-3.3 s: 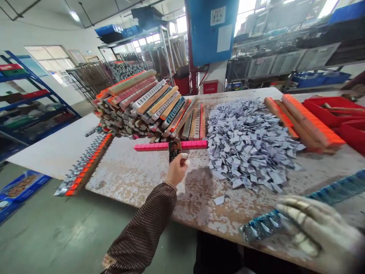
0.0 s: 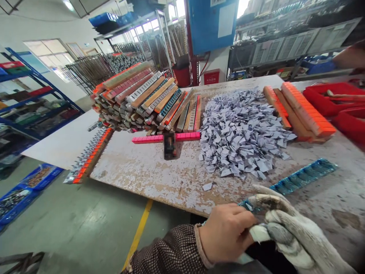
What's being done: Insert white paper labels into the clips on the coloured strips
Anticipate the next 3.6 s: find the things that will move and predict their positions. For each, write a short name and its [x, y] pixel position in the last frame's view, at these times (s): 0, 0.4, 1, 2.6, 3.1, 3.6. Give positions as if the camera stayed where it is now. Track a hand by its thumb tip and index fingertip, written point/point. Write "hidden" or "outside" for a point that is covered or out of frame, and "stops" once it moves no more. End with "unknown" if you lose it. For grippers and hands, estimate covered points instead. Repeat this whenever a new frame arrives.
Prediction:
teal clip strip: [268, 195] [263, 197] [256, 204] [251, 202] stops
white paper label: [263, 227] [264, 211] [265, 195] hidden hidden hidden
white paper label: hidden hidden hidden [253, 195] [260, 207] [262, 214]
left hand: [270, 241]/[251, 232] [219, 235]/[232, 219] [222, 246]/[231, 225] [256, 198]/[240, 191] [261, 217]/[241, 217] [258, 219]/[239, 221]

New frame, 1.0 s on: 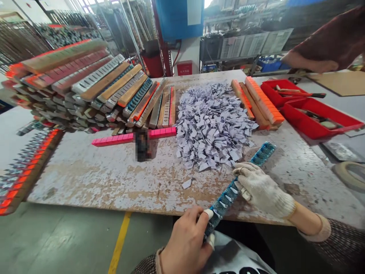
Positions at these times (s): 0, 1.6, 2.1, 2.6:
white paper label: hidden [229, 191] [235, 200] [238, 207]
left hand: [204, 244]/[212, 220] [233, 196]/[217, 188] [237, 211]/[219, 215] [235, 212]/[218, 219]

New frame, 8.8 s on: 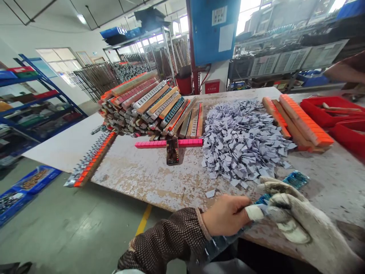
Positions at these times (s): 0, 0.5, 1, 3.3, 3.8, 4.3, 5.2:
teal clip strip: [248, 217] [248, 217] [248, 217] [248, 217] [248, 217] [239, 215] [246, 212]
white paper label: [263, 209] [271, 210] [274, 210] hidden hidden hidden hidden
white paper label: hidden hidden hidden [277, 211] [275, 217] [285, 193] [272, 195]
left hand: [265, 219]/[247, 223] [267, 217]/[247, 218] [262, 225]/[249, 219] [289, 230]/[257, 225] [276, 229]/[254, 226] [253, 237]/[249, 212] [254, 234]/[249, 213]

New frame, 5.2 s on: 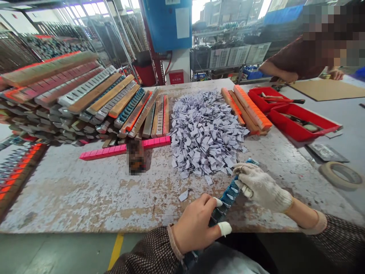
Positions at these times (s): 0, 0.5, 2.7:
left hand: [227, 230]/[222, 208] [208, 172]/[207, 173] [211, 165]/[209, 163]
right hand: [238, 179]/[239, 181] [248, 182]/[251, 181] [251, 169]/[241, 166]

